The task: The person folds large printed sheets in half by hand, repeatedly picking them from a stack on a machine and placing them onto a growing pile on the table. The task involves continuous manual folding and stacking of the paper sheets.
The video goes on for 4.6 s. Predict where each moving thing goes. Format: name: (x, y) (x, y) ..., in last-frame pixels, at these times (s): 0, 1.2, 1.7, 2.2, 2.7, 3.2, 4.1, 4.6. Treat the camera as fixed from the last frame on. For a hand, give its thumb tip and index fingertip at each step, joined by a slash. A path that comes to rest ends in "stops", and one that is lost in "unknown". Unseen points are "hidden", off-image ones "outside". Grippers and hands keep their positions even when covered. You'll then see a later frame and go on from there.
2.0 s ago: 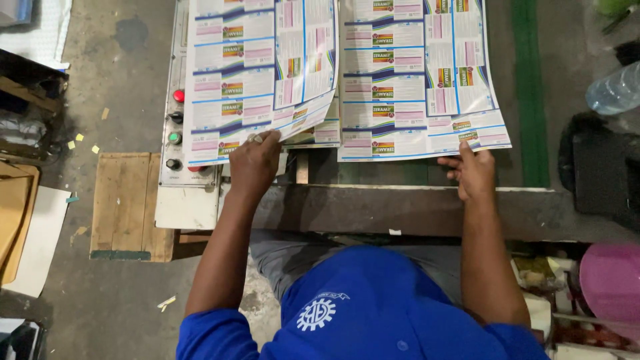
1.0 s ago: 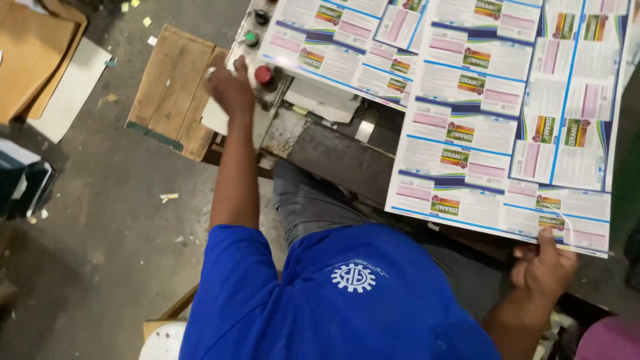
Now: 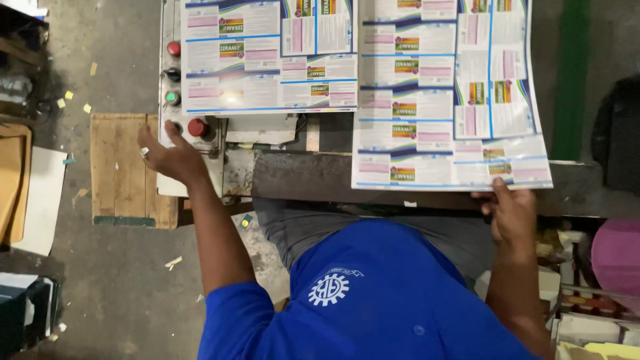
printed label sheet: (448, 78) outside hidden hidden hidden hidden hidden hidden
printed label sheet: (270, 40) (336, 50) (456, 77) (456, 76) (464, 18) (464, 18) hidden hidden
printed label sheet: hidden (210, 31) (210, 31) (278, 35) (284, 28) (353, 62) (446, 103) (441, 87)
left hand: (170, 124)/(147, 128) (385, 161)/(384, 142) (302, 126)/(283, 87) (284, 106)/(286, 94) (289, 120)/(296, 103) (367, 159)/(354, 136) (179, 123)/(168, 126) (171, 121)/(139, 119)
right hand: (496, 179)/(493, 173) (407, 146)/(401, 137) (496, 181)/(494, 174) (488, 183)/(487, 176) (477, 148)/(485, 136) (429, 155)/(424, 146) (514, 204)/(514, 193) (493, 189)/(495, 180)

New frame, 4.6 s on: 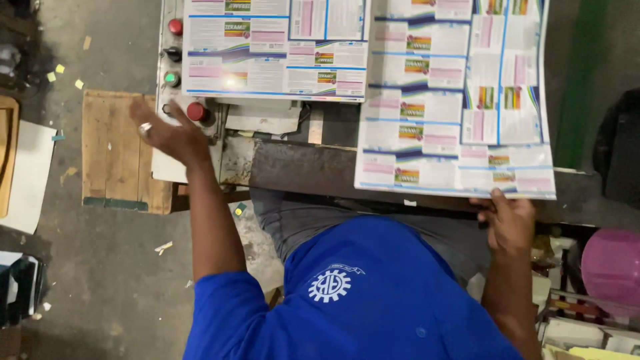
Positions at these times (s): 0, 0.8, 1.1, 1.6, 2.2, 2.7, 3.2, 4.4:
printed label sheet: (458, 85) outside outside hidden hidden hidden hidden hidden
printed label sheet: (277, 35) outside (367, 34) (454, 63) (480, 62) outside outside hidden
printed label sheet: hidden hidden (207, 17) (207, 17) (284, 7) (304, 16) (367, 54) (454, 38)
printed label sheet: hidden hidden hidden hidden hidden (215, 14) (215, 14) (288, 10)
left hand: (170, 102)/(136, 97) (282, 86)/(284, 74) (369, 150)/(377, 126) (310, 107)/(288, 65) (287, 84)/(288, 73) (318, 128)/(323, 109) (377, 139)/(377, 114) (291, 86)/(293, 73)
right hand: (495, 191)/(497, 182) (445, 153)/(445, 137) (401, 144)/(395, 130) (486, 169)/(486, 164) (486, 164)/(484, 155) (461, 142)/(464, 129) (456, 149)/(452, 143) (493, 139)/(492, 132)

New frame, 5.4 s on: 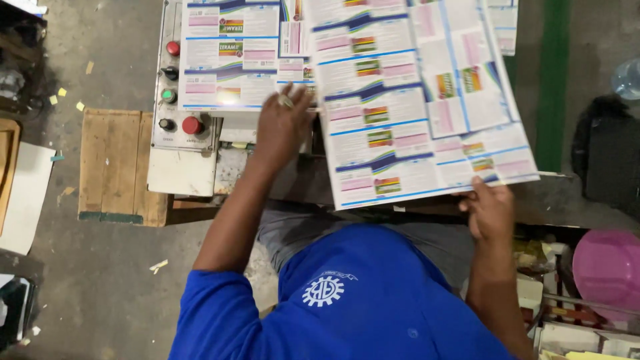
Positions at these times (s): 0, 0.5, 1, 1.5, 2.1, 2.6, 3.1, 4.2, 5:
printed label sheet: (415, 90) (444, 107) (434, 69) (446, 38) hidden hidden hidden hidden hidden
printed label sheet: (250, 40) (250, 40) (276, 42) (318, 72) (412, 97) (442, 119) (427, 78) (473, 8) hidden
printed label sheet: hidden hidden hidden (203, 77) (203, 77) (203, 77) (203, 77) (357, 77) (429, 75)
printed label sheet: hidden hidden hidden hidden hidden hidden hidden (215, 47) (265, 42)
small black control knob: (166, 124) (166, 124) (166, 124) (166, 124) (151, 127) (160, 136) (162, 131) stops
left hand: (312, 115)/(311, 94) (289, 122)/(280, 98) (290, 104)/(292, 94) (366, 171)/(370, 149) (161, 120)/(145, 122) (166, 135)/(156, 136) (270, 124)/(241, 91) (342, 141)/(344, 122) (288, 126)/(281, 105)
right hand: (474, 178)/(471, 171) (491, 206)/(488, 199) (469, 153)/(467, 147) (410, 170)/(403, 158) (480, 192)/(480, 185) (496, 216)/(494, 210) (469, 164)/(467, 158) (429, 166)/(424, 158) (469, 169)/(466, 163)

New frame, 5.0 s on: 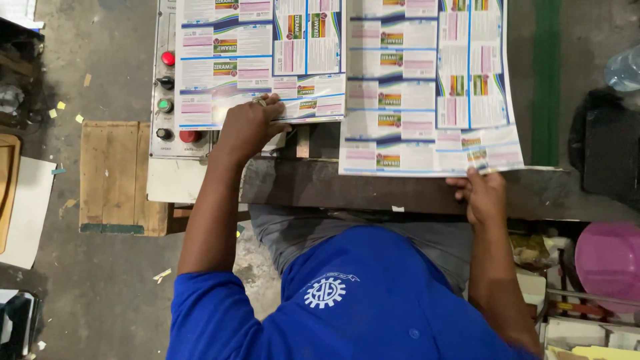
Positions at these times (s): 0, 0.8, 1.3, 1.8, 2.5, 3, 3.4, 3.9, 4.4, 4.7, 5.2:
printed label sheet: (428, 75) outside outside hidden hidden hidden hidden hidden hidden hidden hidden
printed label sheet: (262, 45) (321, 66) (438, 87) (439, 94) (471, 14) (471, 14) hidden hidden hidden hidden hidden
printed label sheet: hidden (198, 6) (198, 6) (266, 46) (313, 70) (405, 95) (448, 106) (427, 70) (461, 35) (461, 35) hidden
printed label sheet: hidden hidden hidden hidden (193, 49) (193, 49) (264, 45) (267, 54) (322, 81) (368, 93) (445, 114)
left hand: (287, 128)/(281, 108) (384, 176)/(382, 154) (285, 136)/(277, 106) (276, 117)/(275, 112) (356, 168)/(359, 149) (313, 121)/(301, 95) (284, 119)/(281, 103) (286, 118)/(286, 113) (368, 174)/(374, 156) (353, 150)/(341, 127) (296, 123)/(279, 92)
right hand: (471, 168)/(468, 162) (392, 158)/(385, 153) (486, 192)/(482, 188) (478, 189)/(475, 182) (409, 166)/(405, 149) (480, 183)/(479, 178) (500, 213)/(498, 207) (471, 156)/(469, 151) (415, 177)/(412, 156) (450, 174)/(447, 170) (504, 210)/(502, 205)

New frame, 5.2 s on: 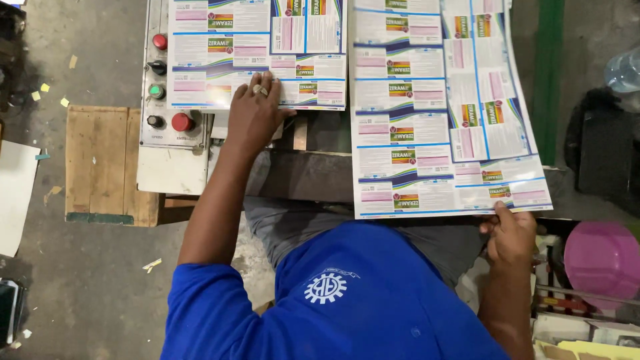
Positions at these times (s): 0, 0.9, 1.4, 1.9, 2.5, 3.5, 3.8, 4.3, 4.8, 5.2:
printed label sheet: (445, 105) (439, 43) outside outside hidden hidden hidden hidden hidden hidden
printed label sheet: (258, 35) (288, 45) (308, 59) (326, 54) (445, 51) outside outside hidden hidden hidden
printed label sheet: hidden (176, 27) (176, 27) (176, 27) (176, 27) (278, 29) (280, 21) (447, 35) (434, 3) outside
printed label sheet: hidden hidden hidden hidden hidden hidden hidden (260, 44) (248, 19) (272, 11)
left hand: (292, 112)/(275, 79) (313, 129)/(317, 117) (352, 145)/(353, 133) (368, 163)/(372, 146) (301, 114)/(282, 77) (331, 119)/(315, 124) (337, 121)/(339, 111) (314, 145)/(301, 99) (249, 117)/(249, 100) (275, 136)/(279, 117)
right hand: (498, 203)/(496, 197) (466, 161)/(469, 148) (423, 73)/(451, 47) (388, 166)/(378, 154) (479, 154)/(475, 148) (376, 141)/(367, 136) (366, 137)/(362, 109) (503, 139)/(506, 132) (477, 99)/(476, 90) (447, 105)/(451, 91)

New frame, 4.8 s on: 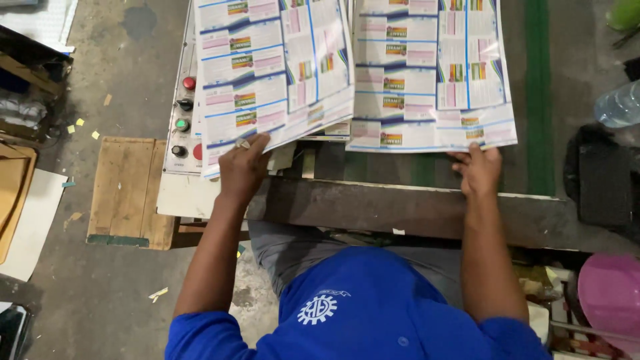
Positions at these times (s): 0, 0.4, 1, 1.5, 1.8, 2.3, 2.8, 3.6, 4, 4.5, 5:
printed label sheet: (430, 60) (431, 38) (431, 38) hidden hidden hidden hidden hidden hidden hidden hidden
printed label sheet: (275, 68) (297, 62) (412, 98) (441, 117) (433, 81) (452, 45) (452, 45) hidden hidden hidden hidden
printed label sheet: (206, 72) (206, 72) (206, 72) (280, 66) (282, 66) (315, 80) (366, 102) (430, 103) (427, 59) (435, 14) outside
printed label sheet: hidden hidden hidden hidden hidden (228, 74) (228, 74) (281, 63) (279, 59) (305, 75) (317, 71)
left hand: (265, 149)/(266, 134) (287, 166)/(292, 149) (321, 146)/(307, 117) (287, 134)/(288, 128) (289, 138)/(290, 130) (337, 173)/(342, 156) (331, 160)/(333, 142) (286, 126)/(285, 120) (278, 130)/(279, 124) (333, 160)/(334, 148) (341, 160)/(342, 147)
right hand: (474, 142)/(473, 134) (445, 146)/(449, 134) (464, 187)/(470, 173) (481, 210)/(483, 204) (462, 155)/(464, 149) (415, 180)/(412, 169) (435, 185)/(432, 177) (470, 191)/(466, 187) (473, 147)/(467, 143) (419, 104)/(447, 80) (397, 149)/(393, 140)

